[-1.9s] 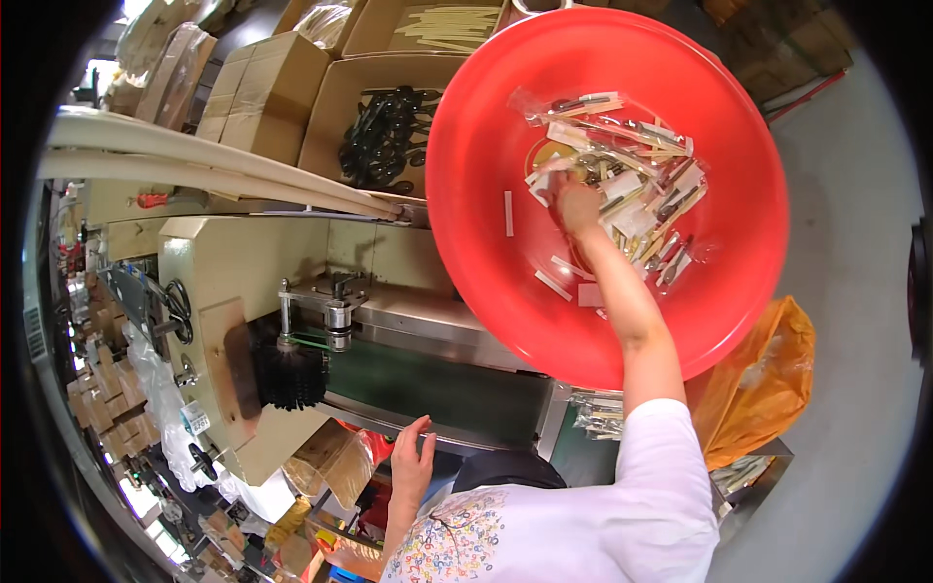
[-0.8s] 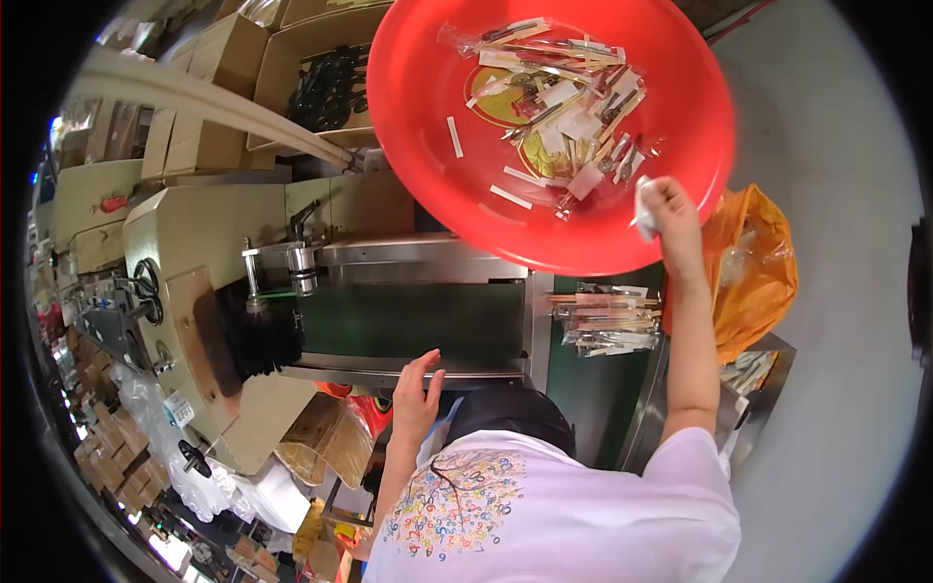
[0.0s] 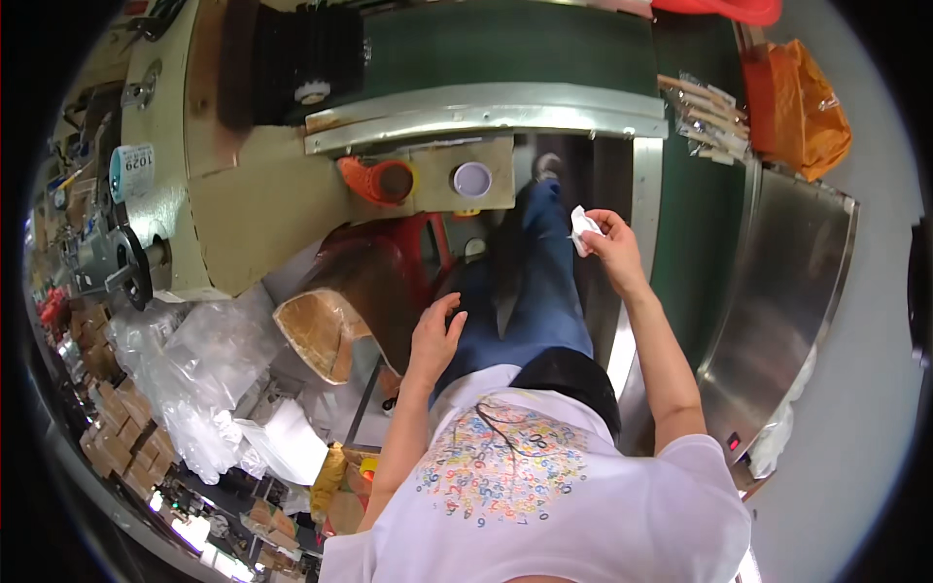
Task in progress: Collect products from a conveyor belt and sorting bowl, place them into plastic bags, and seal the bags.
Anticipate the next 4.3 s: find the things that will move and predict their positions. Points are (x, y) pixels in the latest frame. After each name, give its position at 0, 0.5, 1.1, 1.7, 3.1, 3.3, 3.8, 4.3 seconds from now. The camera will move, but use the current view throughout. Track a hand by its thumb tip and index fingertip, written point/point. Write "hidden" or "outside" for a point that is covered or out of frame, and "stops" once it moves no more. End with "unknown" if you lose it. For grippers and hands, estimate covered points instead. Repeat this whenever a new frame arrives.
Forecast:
crumpled white tissue: (583, 229) (499, 164) (474, 170) (474, 186) (485, 202) (476, 221) (519, 200) (514, 101)
metal cup with lilac top: (471, 181) (471, 181) (451, 181) (440, 182) (466, 179) stops
left hand: (463, 315)/(457, 296) (473, 220)/(436, 184) (467, 197)/(428, 157) (459, 197)/(415, 160) (470, 261)/(452, 244) (473, 276)/(468, 258) (473, 240)/(470, 227) (484, 215)/(482, 216)
right hand: (581, 231)/(582, 214) (511, 165)/(505, 156) (488, 176)/(478, 168) (490, 203)/(476, 197) (497, 221)/(493, 205) (494, 233)/(492, 221) (517, 208)/(516, 202) (504, 103)/(504, 100)

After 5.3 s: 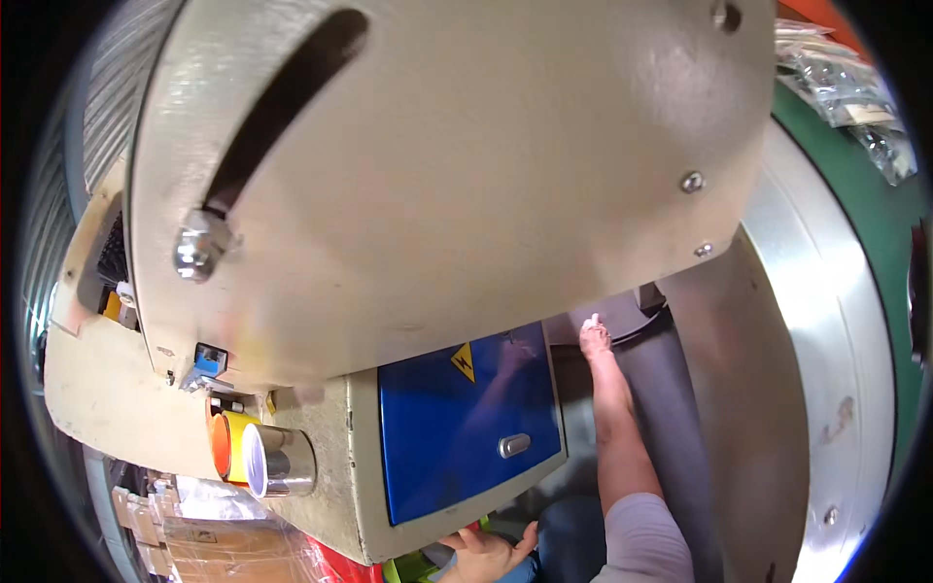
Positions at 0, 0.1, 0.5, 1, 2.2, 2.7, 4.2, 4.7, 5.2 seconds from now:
crumpled white tissue: (592, 322) (591, 326) (544, 460) hidden hidden hidden hidden hidden hidden
left hand: (531, 530)/(489, 506) (531, 532)/(487, 509) outside/(466, 575) outside outside outside outside outside outside
right hand: (592, 327)/(594, 327) (581, 331)/(583, 330) (557, 470)/(559, 449) unknown

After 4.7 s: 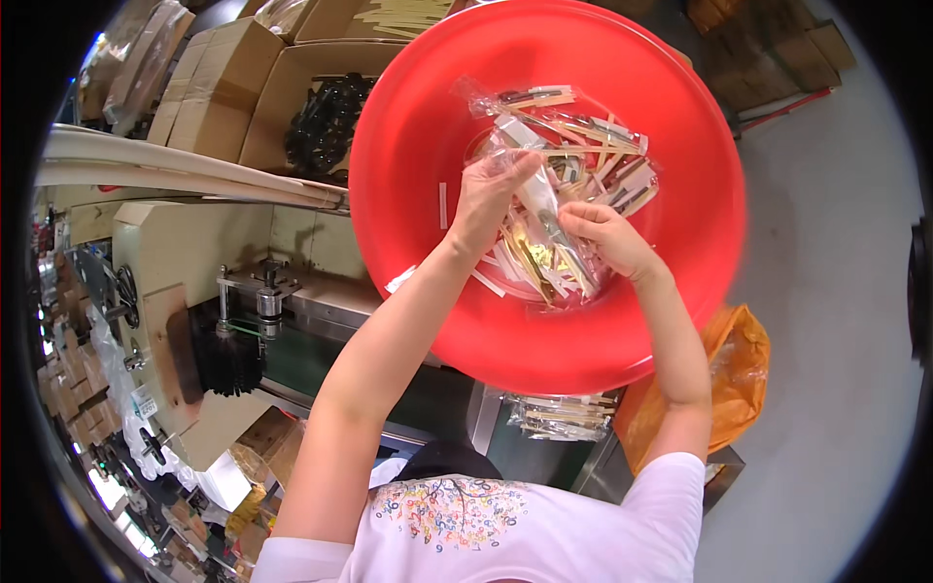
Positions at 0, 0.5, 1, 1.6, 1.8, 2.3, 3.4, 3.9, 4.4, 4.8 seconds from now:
wrapped chopstick and napkin packet: (404, 278) (404, 278) (404, 278) (458, 258) (446, 223) (504, 269) stops
clear plastic cutlery packet: (541, 204) (544, 256) (605, 264) (749, 367) (733, 364) hidden hidden hidden hidden hidden
clear plastic cutlery wrapper: hidden (633, 271) (633, 271) (633, 271) (633, 271) (625, 262) (640, 236) (688, 294) (698, 385) (681, 392)
dark plastic spoon: hidden hidden hidden hidden hidden hidden hidden (670, 252) (688, 348) (669, 350)
folded white napkin: hidden hidden hidden hidden hidden hidden (583, 283) (628, 305) (668, 375) (652, 376)
left hand: (534, 157)/(537, 153) (548, 193)/(547, 199) (620, 217)/(609, 198) (431, 275)/(443, 234) (415, 225)/(425, 204) (554, 253)/(554, 238) (550, 250)/(543, 232) (555, 271)/(552, 255) (625, 377)/(622, 370) (625, 375)/(628, 374)
right hand: (567, 220)/(562, 224) (553, 311)/(560, 319) (608, 325)/(604, 320) (730, 374)/(737, 372) (716, 373)/(735, 365) (594, 277)/(591, 275) (591, 260)/(601, 225) (662, 266)/(660, 263) (718, 359)/(713, 354) (700, 360)/(691, 358)

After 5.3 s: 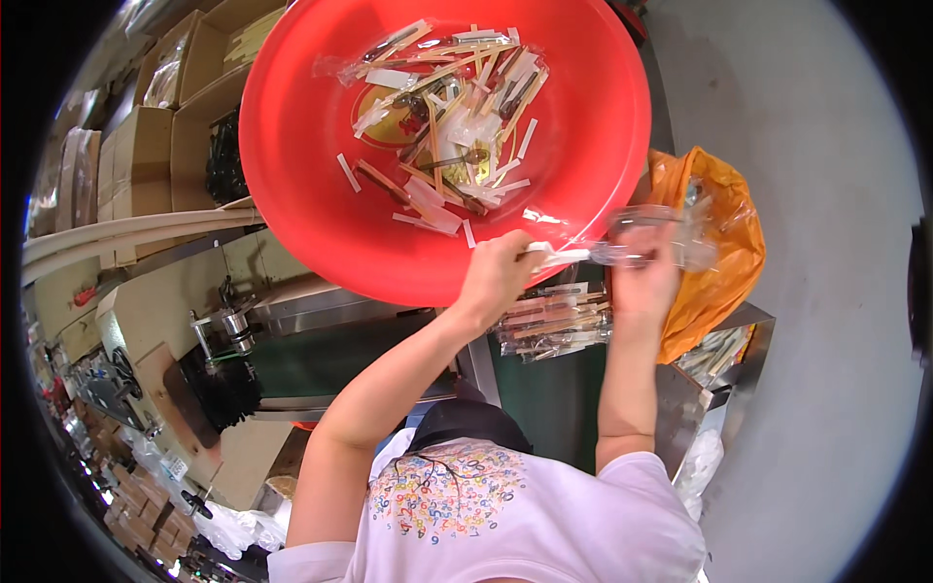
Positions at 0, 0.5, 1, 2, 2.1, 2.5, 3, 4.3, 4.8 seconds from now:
clear plastic cutlery wrapper: (649, 245) (675, 227) (696, 213) hidden hidden hidden hidden hidden hidden
folded white napkin: (557, 255) (370, 213) (408, 212) (412, 224) (404, 221) (429, 221) (329, 224) (298, 257) (289, 444)
white paper napkin: hidden hidden hidden (466, 130) (459, 137) hidden hidden (369, 260) (337, 443)
left hand: (538, 253)/(529, 253) (361, 217)/(358, 215) (401, 193)/(400, 189) (413, 187)/(416, 190) (401, 189)/(404, 191) (403, 216)/(407, 216) (315, 223)/(313, 219) (313, 280)/(312, 276) (308, 461)/(290, 444)
right hand: (681, 230)/(669, 240) (610, 240)/(626, 228) (711, 211)/(720, 203) (463, 201)/(464, 184) (452, 171)/(451, 153) (399, 111)/(401, 109) (385, 150)/(383, 138) (380, 247)/(379, 240) (332, 449)/(318, 431)

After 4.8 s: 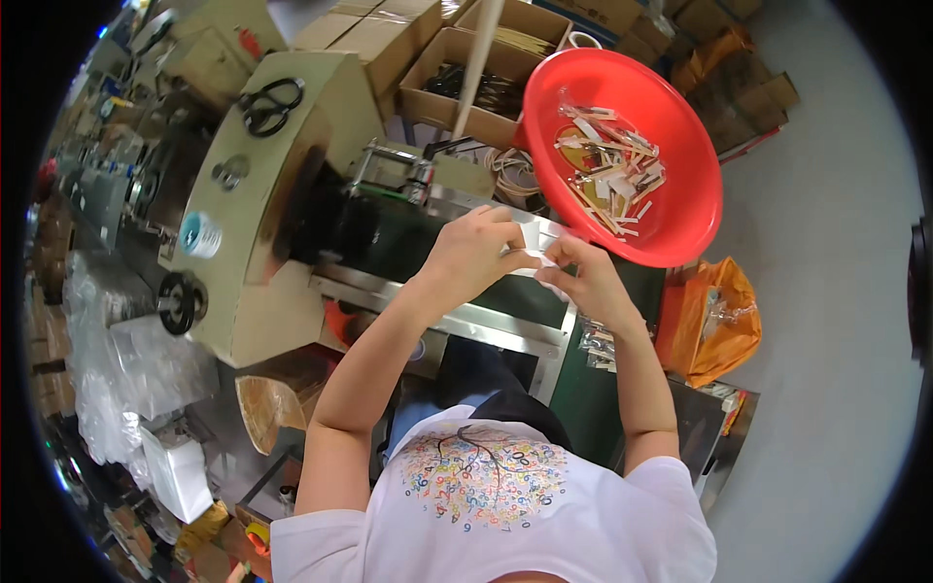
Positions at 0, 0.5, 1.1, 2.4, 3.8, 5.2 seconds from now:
folded white napkin: (528, 240) (465, 399) (491, 425) (495, 412) (515, 432) (515, 450)
white paper napkin: (551, 274) (514, 390) (530, 424) (522, 447) (511, 459) (564, 464)
left hand: (530, 268)/(515, 247) (472, 406)/(469, 397) (485, 434)/(485, 412) (484, 415)/(486, 406) (511, 429)/(516, 423) (436, 433)/(513, 428)
right hand: (544, 277)/(551, 250) (530, 391)/(532, 394) (538, 427)/(537, 409) (526, 423)/(524, 425) (527, 441)/(539, 415) (558, 465)/(559, 453)

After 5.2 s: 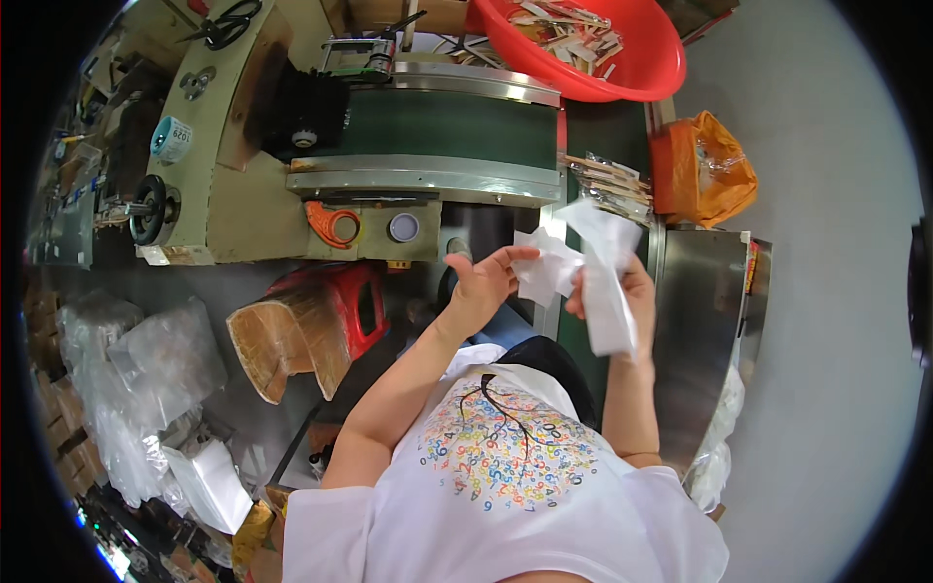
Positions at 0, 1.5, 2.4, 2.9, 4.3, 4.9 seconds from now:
folded white napkin: (545, 267) (451, 252) (421, 247) (383, 211) (454, 257) (483, 343)
white paper napkin: (605, 277) (462, 259) (425, 255) (386, 216) (454, 257) (483, 343)
left hand: (448, 259)/(535, 254) (481, 274)/(488, 258) (430, 264)/(438, 265) (383, 225)/(382, 240) (416, 240)/(396, 202) (537, 456)/(544, 439)
right hand: (599, 269)/(596, 261) (528, 257)/(529, 239) (482, 244)/(482, 244) (434, 218)/(440, 221) (578, 400)/(574, 399) (688, 490)/(693, 490)

